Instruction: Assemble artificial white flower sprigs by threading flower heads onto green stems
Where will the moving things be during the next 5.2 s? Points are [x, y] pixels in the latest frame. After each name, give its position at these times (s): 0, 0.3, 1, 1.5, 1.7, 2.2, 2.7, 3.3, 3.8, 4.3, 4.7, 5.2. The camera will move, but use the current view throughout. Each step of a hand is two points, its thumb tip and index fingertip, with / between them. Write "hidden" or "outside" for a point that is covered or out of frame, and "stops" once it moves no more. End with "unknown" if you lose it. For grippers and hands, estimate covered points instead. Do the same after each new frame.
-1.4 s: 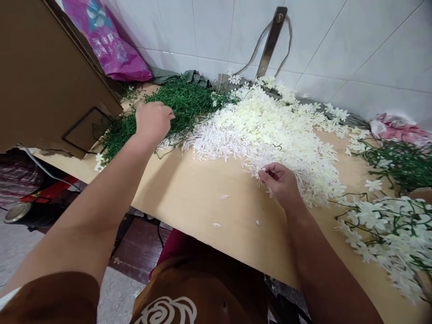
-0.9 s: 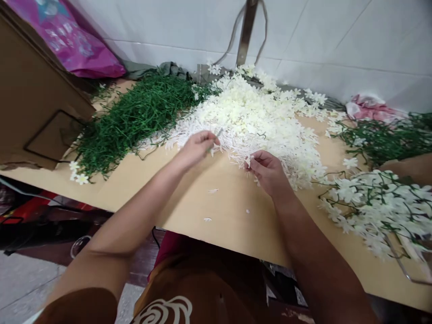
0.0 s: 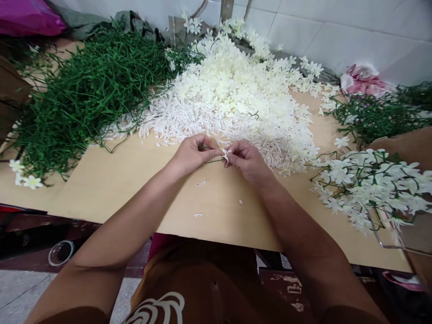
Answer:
thin green branched stem: [213, 155] [213, 159] [217, 169] [219, 161] [218, 162] [215, 162] [215, 162] [216, 162] [214, 163] [215, 164] [215, 160] [221, 146]
small white flower head: [225, 155] [224, 157] [228, 156] [226, 156] [225, 158] [222, 160] [223, 158] [223, 158] [220, 162] [221, 164] [230, 158] [239, 153]
left hand: [227, 154]/[215, 151] [224, 144]/[219, 149] [222, 158]/[222, 167] [221, 161]/[220, 170] [221, 164]/[220, 171] [226, 159]/[213, 168] [226, 157]/[212, 166] [226, 157]/[213, 166] [223, 160]/[212, 168] [212, 168]/[212, 172] [223, 154]/[218, 164] [217, 149]/[217, 148]
right hand: [224, 155]/[230, 156] [225, 156]/[230, 156] [228, 155]/[232, 157] [226, 156]/[232, 158] [224, 158]/[230, 159] [217, 163]/[224, 162] [219, 158]/[225, 159] [218, 157]/[223, 156] [217, 161]/[224, 158] [216, 166]/[222, 160] [227, 158]/[232, 153] [237, 155]/[243, 151]

